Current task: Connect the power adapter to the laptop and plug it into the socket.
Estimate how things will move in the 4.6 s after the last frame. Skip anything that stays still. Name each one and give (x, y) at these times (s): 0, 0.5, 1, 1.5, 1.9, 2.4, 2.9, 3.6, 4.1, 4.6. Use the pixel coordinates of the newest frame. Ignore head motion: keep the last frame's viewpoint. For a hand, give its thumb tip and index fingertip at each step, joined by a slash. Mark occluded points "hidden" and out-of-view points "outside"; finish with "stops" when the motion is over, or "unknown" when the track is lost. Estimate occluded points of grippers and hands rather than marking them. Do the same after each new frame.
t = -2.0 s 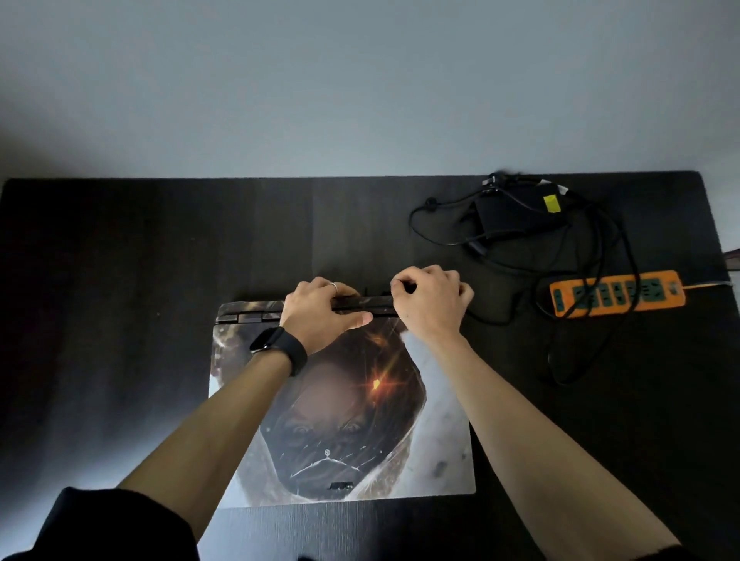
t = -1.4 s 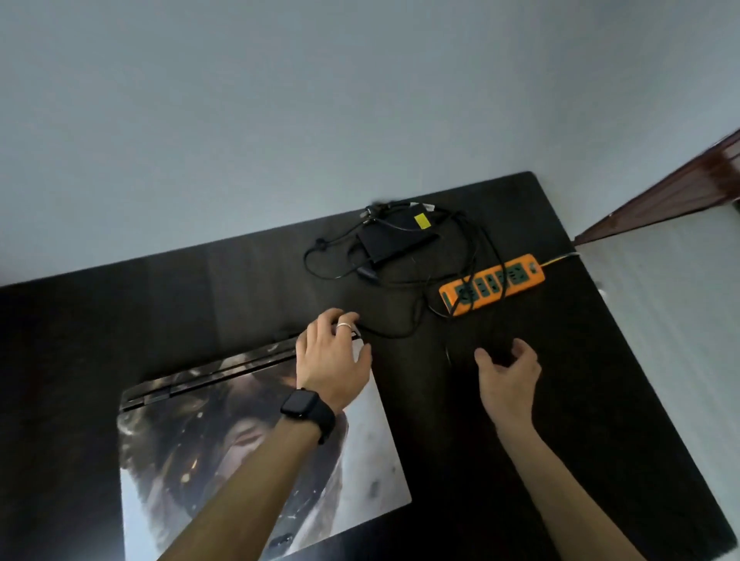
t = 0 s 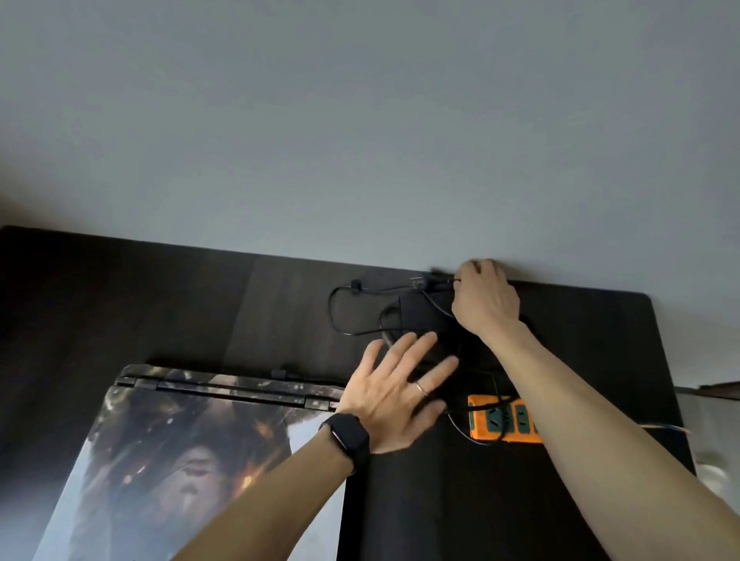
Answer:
black power adapter with cable: (434, 310) (456, 292) (459, 301) (465, 305) (462, 306) (446, 305) (437, 304) (437, 301) stops
orange power strip: (526, 420) (526, 420) (553, 415) (565, 428) stops
left hand: (440, 405)/(451, 354) (410, 338)/(448, 311) (494, 428)/(511, 397) (479, 422)/(473, 365) (511, 448)/(497, 389) (489, 435)/(496, 382) (490, 450)/(491, 390) (512, 449)/(498, 390) (492, 442)/(494, 390) (499, 439)/(504, 390)
right hand: (462, 285)/(466, 272) outside (634, 410)/(603, 420) (616, 431)/(608, 408) (584, 433)/(583, 421) (560, 427)/(557, 443) (559, 423)/(563, 443) (556, 429)/(562, 447) (542, 412)/(567, 428) (539, 410)/(557, 441)

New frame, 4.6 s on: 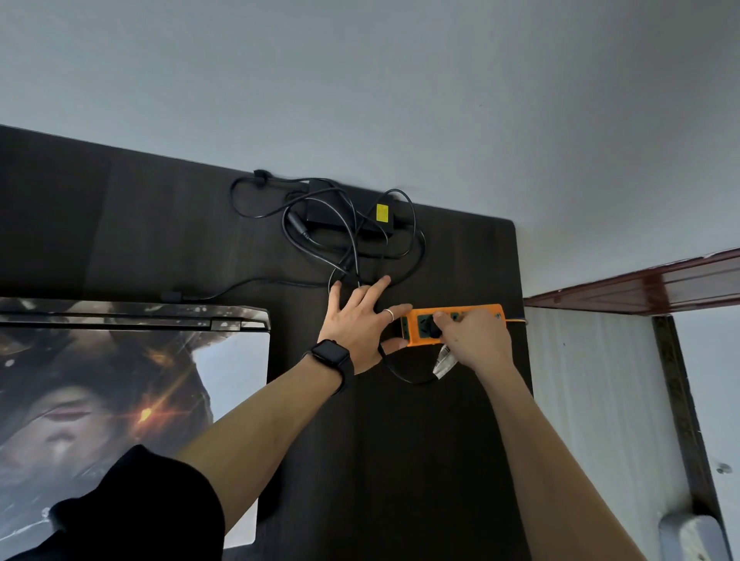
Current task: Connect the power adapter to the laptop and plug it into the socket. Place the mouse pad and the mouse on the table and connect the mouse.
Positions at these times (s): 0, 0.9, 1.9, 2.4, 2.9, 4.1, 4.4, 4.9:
orange power strip: (453, 323) (453, 323) (471, 305) (487, 307) (491, 311) (424, 393) stops
left hand: (405, 338)/(409, 298) (375, 364)/(385, 314) (379, 306)/(359, 287) (459, 294)/(453, 264) (414, 317)/(451, 278) outside unknown
right hand: (437, 312)/(447, 335) (426, 326)/(433, 322) (455, 300)/(466, 303) (437, 325)/(478, 305) (437, 335)/(481, 309) outside unknown

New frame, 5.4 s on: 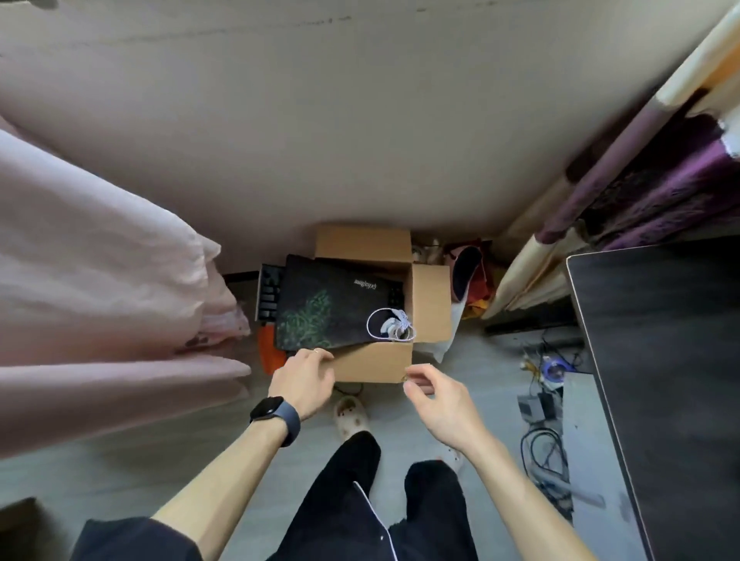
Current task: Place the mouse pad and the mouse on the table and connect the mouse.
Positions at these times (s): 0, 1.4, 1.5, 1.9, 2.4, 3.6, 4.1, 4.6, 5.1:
black and green mouse pad: (339, 305) (334, 302) (334, 300) (355, 274) outside outside outside outside outside
white wired mouse: (397, 324) (380, 327) (384, 322) (472, 329) outside outside outside outside outside
left hand: (331, 368)/(334, 358) (298, 318)/(290, 305) (303, 309)/(298, 296) (371, 267)/(366, 245) outside outside outside outside outside
right hand: (408, 384)/(403, 374) (373, 330)/(387, 320) (380, 324)/(391, 316) (482, 342)/(480, 331) outside outside outside outside outside

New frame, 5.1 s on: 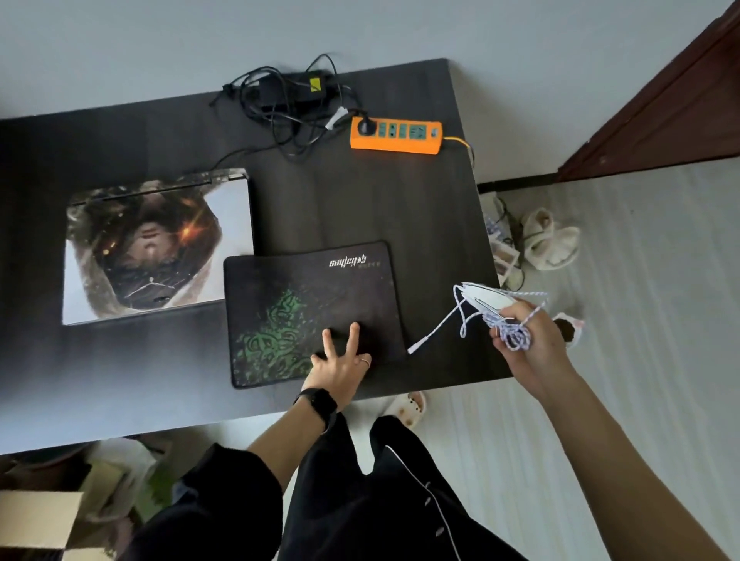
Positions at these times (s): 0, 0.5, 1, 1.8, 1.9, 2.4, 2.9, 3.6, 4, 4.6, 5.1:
black and green mouse pad: (312, 313) (375, 331) (377, 338) (385, 329) stops
white wired mouse: (488, 298) (521, 296) (480, 293) (482, 292) (491, 284) (449, 227) (393, 351) (424, 325) (388, 336) (361, 330) (382, 330)
left hand: (333, 371)/(340, 375) (421, 376)/(430, 368) (348, 353)/(339, 309) (340, 264)/(348, 250) (338, 284)/(331, 262) (334, 329)/(322, 315) (387, 337)/(373, 349) (274, 189)/(290, 198) (335, 255)/(345, 259) (281, 190)/(283, 196) (374, 311)/(347, 315)
right hand: (501, 311)/(489, 299) (534, 311)/(522, 300) (495, 303)/(484, 296) (496, 308)/(497, 296) (494, 307)/(497, 294) (459, 251)/(466, 221) (388, 372)/(401, 337) (408, 339)/(440, 319) (393, 328)/(413, 319) (425, 165)/(400, 164) (403, 228)/(413, 241)

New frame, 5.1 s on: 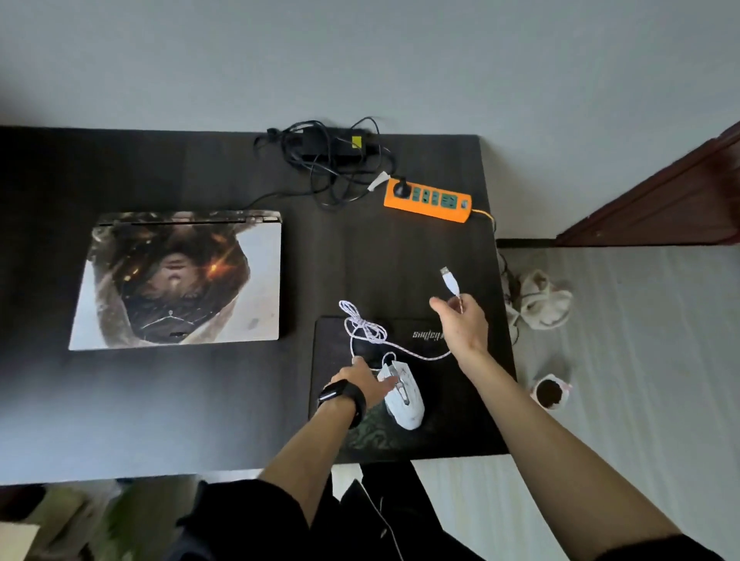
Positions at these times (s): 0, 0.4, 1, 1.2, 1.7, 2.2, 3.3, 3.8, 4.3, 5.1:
white wired mouse: (402, 394) (399, 404) (353, 386) (374, 376) (369, 398) (376, 392) (371, 386) stops
left hand: (396, 374)/(364, 371) (414, 399)/(377, 377) (358, 395)/(336, 358) (386, 374)/(368, 344) (386, 396)/(366, 365) (389, 384)/(359, 361) (282, 302)/(264, 265) (279, 303)/(263, 267) (281, 289)/(262, 270) (284, 298)/(264, 266)
right hand: (434, 298)/(442, 311) (450, 247)/(441, 268) (593, 94)/(565, 121) (494, 145)/(488, 170) (371, 358)/(378, 358) (412, 332)/(423, 339) (308, 265)/(307, 269) (304, 280)/(303, 288) (315, 286)/(317, 291) (301, 272)/(301, 277)

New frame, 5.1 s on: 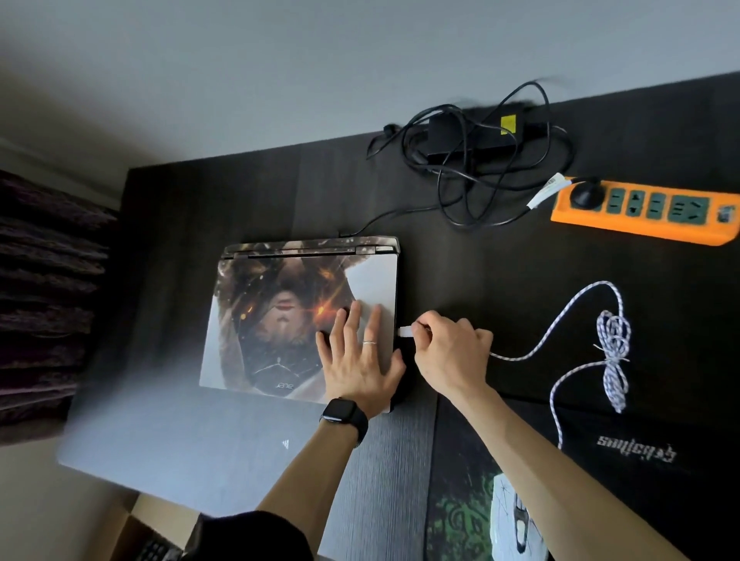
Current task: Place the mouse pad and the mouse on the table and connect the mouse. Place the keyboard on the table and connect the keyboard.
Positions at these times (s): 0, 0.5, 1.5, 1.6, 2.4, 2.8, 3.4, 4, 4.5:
white wired mouse: (519, 523) (511, 526) (547, 509) (543, 509) (562, 508) (562, 508) hidden hidden hidden
left hand: (397, 354)/(375, 309) (393, 355)/(371, 309) (495, 368)/(543, 352) (479, 342)/(512, 325) (369, 533)/(378, 489) outside outside outside outside
right hand: (420, 321)/(420, 324) (415, 339)/(415, 324) (511, 500)/(590, 489) (504, 504)/(583, 491) (476, 551)/(493, 489) outside outside outside outside

